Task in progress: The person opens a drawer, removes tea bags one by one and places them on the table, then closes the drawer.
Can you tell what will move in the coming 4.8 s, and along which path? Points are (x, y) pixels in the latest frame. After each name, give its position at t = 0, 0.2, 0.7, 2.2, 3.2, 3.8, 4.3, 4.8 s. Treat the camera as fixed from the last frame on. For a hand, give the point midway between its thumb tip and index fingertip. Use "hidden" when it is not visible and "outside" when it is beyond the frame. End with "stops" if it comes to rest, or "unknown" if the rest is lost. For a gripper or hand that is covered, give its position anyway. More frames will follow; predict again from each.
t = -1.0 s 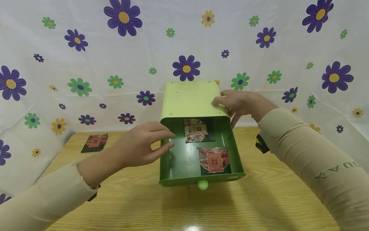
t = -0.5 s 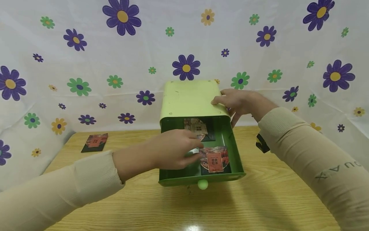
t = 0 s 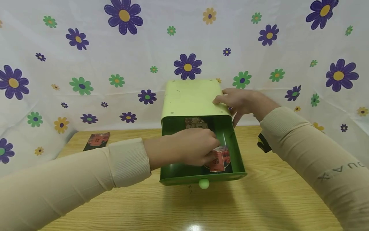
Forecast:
red and black tea bag: (218, 160) (218, 160) (219, 160) (199, 133) (127, 113) (111, 128) (116, 135) (118, 136)
left hand: (205, 151) (203, 152) (205, 156) (191, 118) (123, 101) (111, 117) (116, 125) (116, 126)

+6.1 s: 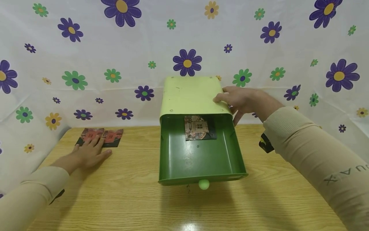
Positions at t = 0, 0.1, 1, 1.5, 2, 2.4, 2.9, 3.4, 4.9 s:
beige and black tea bag: (199, 128) (199, 128) (199, 128) (199, 128) (199, 128) (199, 128) (201, 124) hidden (177, 121)
left hand: (107, 142) (106, 142) (122, 124) (142, 116) (176, 135) (195, 139) (199, 136) (195, 137) (176, 120)

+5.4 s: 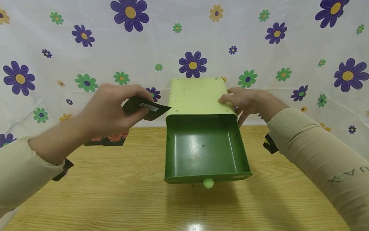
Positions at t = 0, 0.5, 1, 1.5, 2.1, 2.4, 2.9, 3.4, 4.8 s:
beige and black tea bag: (147, 108) (132, 110) (132, 126) (137, 129) (141, 135) stops
left hand: (146, 108) (129, 108) (130, 124) (134, 126) (134, 137) (132, 143) (133, 143) (125, 143) (184, 200)

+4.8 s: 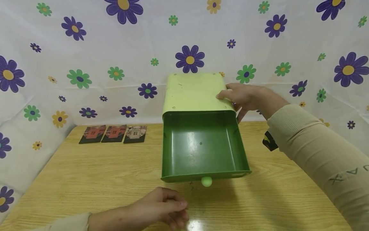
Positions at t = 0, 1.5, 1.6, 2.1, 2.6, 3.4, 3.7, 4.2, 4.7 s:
green drawer with round knob: (204, 147) (203, 140) (203, 139) (202, 132) (201, 125) (199, 119) stops
green drawer with round knob: hidden hidden hidden hidden (208, 135) (208, 135) (208, 135) (199, 134) (199, 134)
left hand: (181, 200) (203, 166) (203, 163) (200, 148) (198, 131) (193, 126) (189, 139) (194, 139) (195, 138)

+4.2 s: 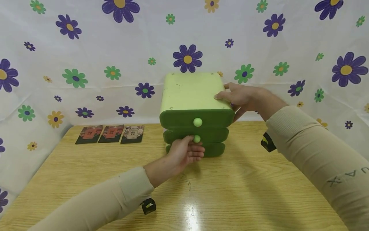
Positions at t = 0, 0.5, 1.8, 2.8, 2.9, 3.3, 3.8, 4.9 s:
green drawer with round knob: (196, 135) (196, 135) (197, 142) (198, 145) (198, 146) (198, 150) (198, 156) (200, 162)
left hand: (191, 139) (192, 138) (193, 148) (194, 153) (194, 154) (194, 162) (196, 172) (198, 189)

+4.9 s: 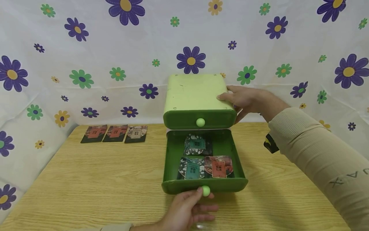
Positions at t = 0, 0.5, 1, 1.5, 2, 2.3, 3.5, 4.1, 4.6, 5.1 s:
left hand: (201, 188) (201, 192) (201, 195) (201, 196) (183, 198) (170, 198) (153, 153) (179, 165) (190, 165) (192, 164)

